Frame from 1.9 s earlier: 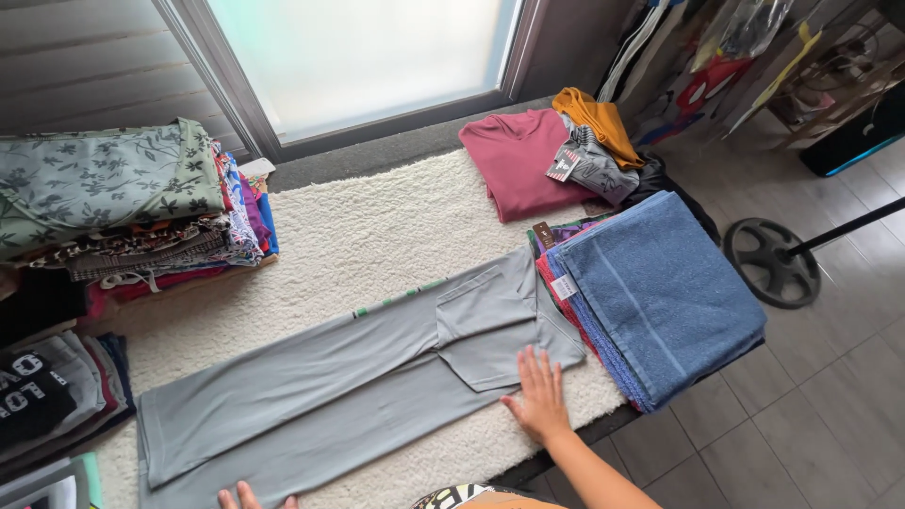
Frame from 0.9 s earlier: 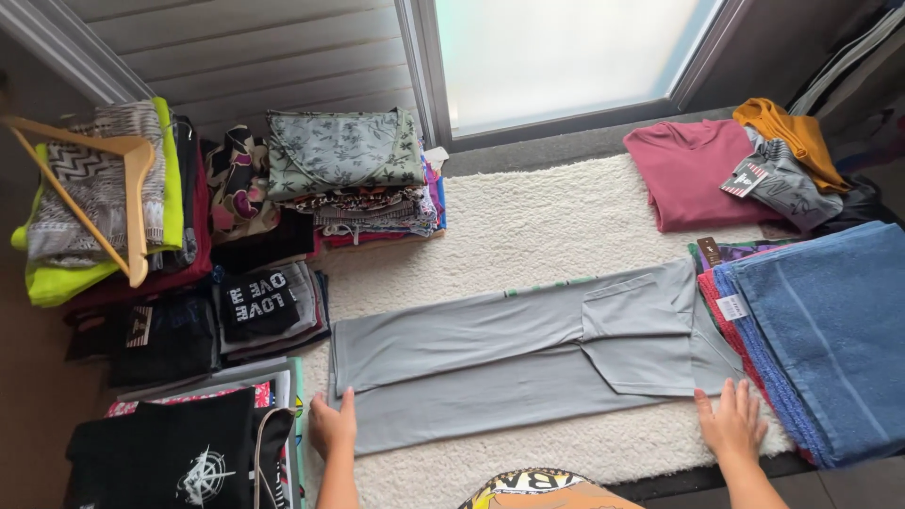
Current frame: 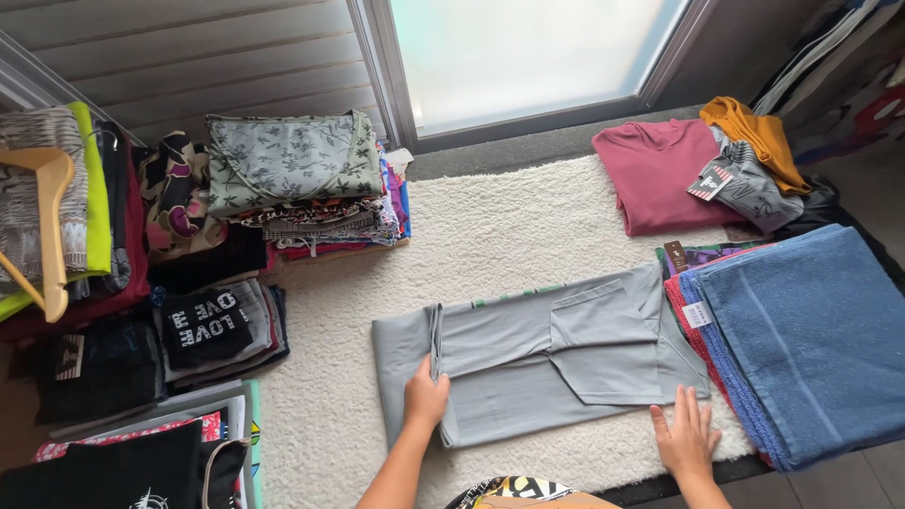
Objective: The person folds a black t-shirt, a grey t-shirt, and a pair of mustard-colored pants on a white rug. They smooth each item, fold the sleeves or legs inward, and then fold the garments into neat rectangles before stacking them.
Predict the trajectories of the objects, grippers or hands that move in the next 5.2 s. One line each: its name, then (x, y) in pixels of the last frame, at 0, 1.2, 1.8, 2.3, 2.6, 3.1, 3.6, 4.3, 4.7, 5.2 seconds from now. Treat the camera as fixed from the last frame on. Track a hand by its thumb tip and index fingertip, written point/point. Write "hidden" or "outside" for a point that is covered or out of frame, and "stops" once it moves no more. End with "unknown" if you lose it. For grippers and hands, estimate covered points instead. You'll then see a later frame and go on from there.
grey t-shirt with green print: (544, 356) (533, 361) (529, 354) (529, 356) (538, 358) (564, 351) (595, 350) (608, 351) (595, 332) (460, 351)
left hand: (444, 375)/(434, 353) (450, 367)/(435, 319) (465, 393)/(454, 344) (400, 413)/(371, 385) (431, 393)/(415, 367) (498, 397)/(491, 363) (494, 395)/(489, 380) (567, 352)/(561, 346) (569, 328)/(575, 316) (483, 404)/(487, 404)
right hand: (653, 404)/(682, 384) (463, 436)/(473, 440) (468, 441)/(483, 442) (467, 423)/(487, 425) (427, 392)/(437, 359) (574, 327)/(567, 319) (648, 318)/(641, 307) (581, 374)/(616, 334) (584, 345)/(603, 319) (556, 332)/(521, 351)

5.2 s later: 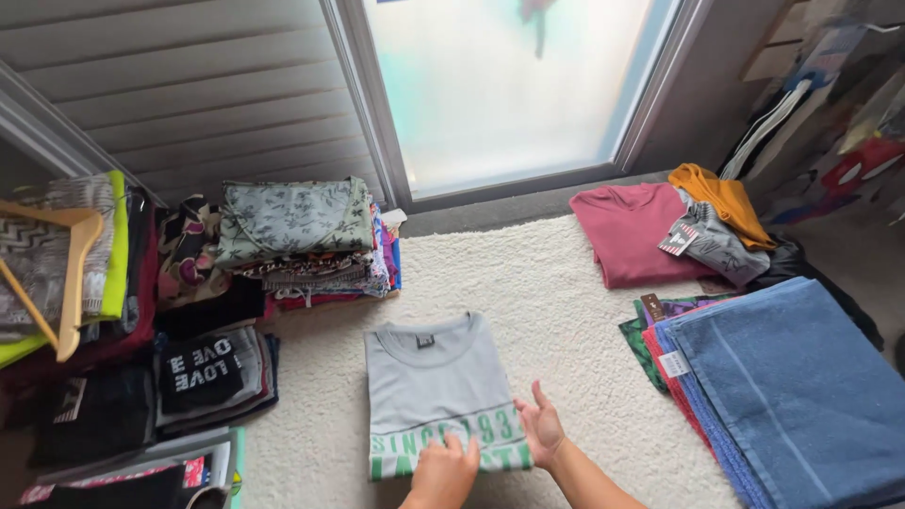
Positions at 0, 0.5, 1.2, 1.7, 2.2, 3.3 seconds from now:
grey t-shirt with green print: (441, 396) (442, 424) (444, 425) (455, 450) outside outside
left hand: (462, 451)/(466, 451) (386, 494)/(368, 477) (399, 441)/(402, 444) (416, 487)/(414, 476) outside outside
right hand: (534, 378)/(500, 397) (502, 468)/(496, 466) (484, 421)/(486, 429) (505, 436)/(501, 437) (405, 457)/(402, 464) (194, 456)/(193, 434)

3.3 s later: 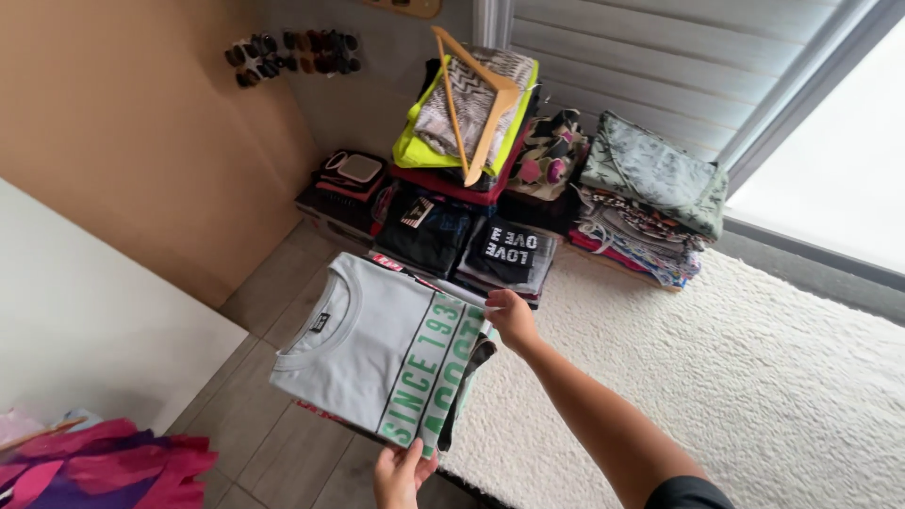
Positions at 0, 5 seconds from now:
grey t-shirt with green print: (385, 353) (354, 335)
right hand: (485, 313)/(487, 297) outside

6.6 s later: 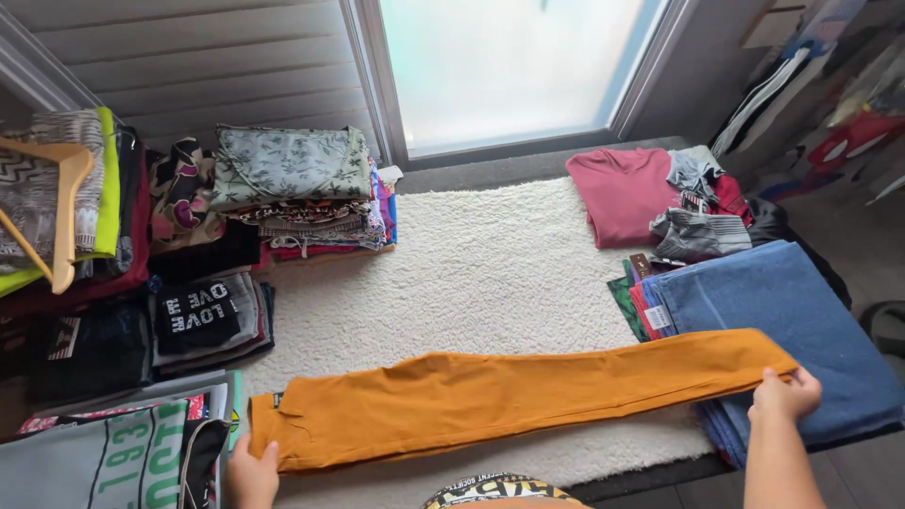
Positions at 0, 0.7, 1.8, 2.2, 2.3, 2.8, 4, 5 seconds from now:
mustard-colored pants: (509, 396) (508, 394) (442, 374) (433, 371) (433, 367) (438, 370) (447, 375) (447, 373)
left hand: (270, 444)/(252, 432) (317, 464)/(327, 432) (285, 330)/(284, 330) (331, 367)/(311, 343) (330, 389)/(295, 370) (296, 426)/(261, 425) (448, 413)/(433, 360) (336, 431)/(304, 402)
right hand: (774, 367)/(805, 369) (589, 413)/(582, 403) (586, 219)/(589, 219) (525, 314)/(528, 296) (539, 347)/(546, 338) (573, 373)/(601, 380) (633, 426)/(613, 392) (599, 406)/(634, 366)

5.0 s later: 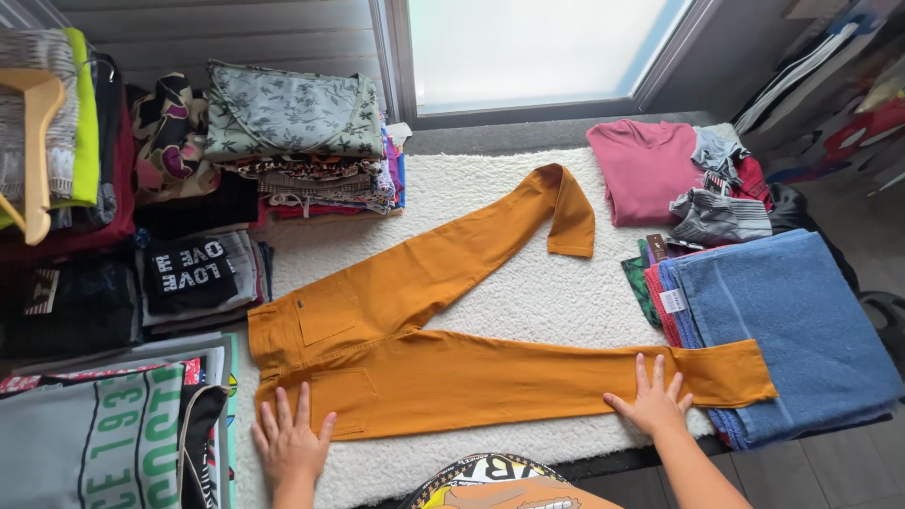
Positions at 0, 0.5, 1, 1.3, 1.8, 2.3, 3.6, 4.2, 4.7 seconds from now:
mustard-colored pants: (452, 353) (455, 354) (454, 349) (454, 347) (453, 348) (457, 349) (419, 313) (415, 313) (499, 358)
left hand: (336, 410)/(303, 380) (434, 395)/(412, 354) (435, 404)/(424, 358) (362, 409)/(334, 372) (337, 404)/(303, 376) (435, 422)/(416, 384) (327, 325)/(312, 294) (305, 321)/(301, 307) (291, 407)/(298, 394)
right hand: (604, 391)/(641, 352) (493, 389)/(500, 349) (534, 397)/(554, 346) (603, 376)/(644, 346) (614, 376)/(662, 345) (553, 390)/(581, 354) (553, 219)/(567, 209) (612, 205)/(605, 201) (764, 341)/(738, 328)

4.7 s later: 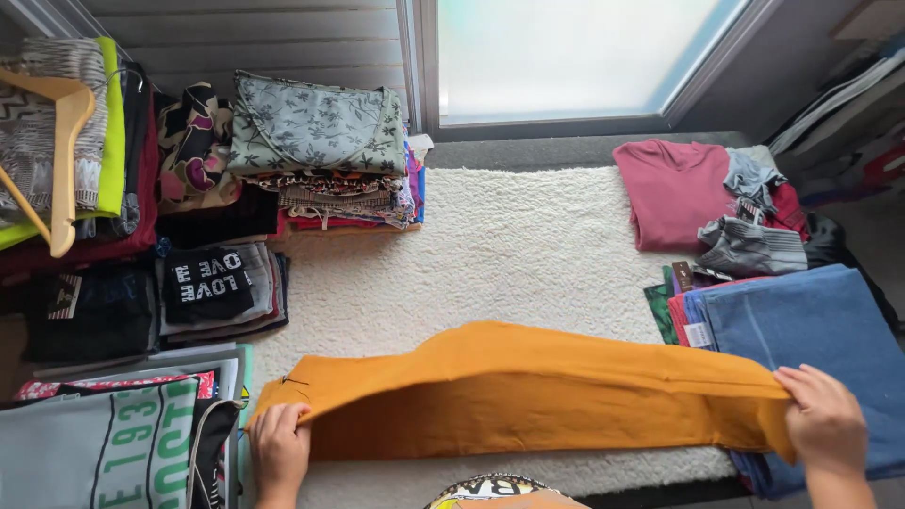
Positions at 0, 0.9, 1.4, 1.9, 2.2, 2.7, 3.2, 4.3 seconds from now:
mustard-colored pants: (516, 389) (522, 411) (536, 413) (535, 412) (525, 413) (529, 417) (535, 418) (531, 411)
left hand: (301, 424)/(309, 411) (311, 455)/(320, 442) (326, 443)/(332, 428) (443, 369)/(445, 352) (432, 361)/(426, 352) (430, 361)/(435, 360) (422, 347)/(423, 355) (384, 366)/(354, 367)
right hand: (801, 392)/(772, 375) (771, 423)/(780, 395) (771, 481)/(790, 428) (631, 410)/(622, 391) (609, 396)/(614, 387) (605, 395)/(607, 389) (608, 399)/(615, 392) (609, 391)/(632, 391)

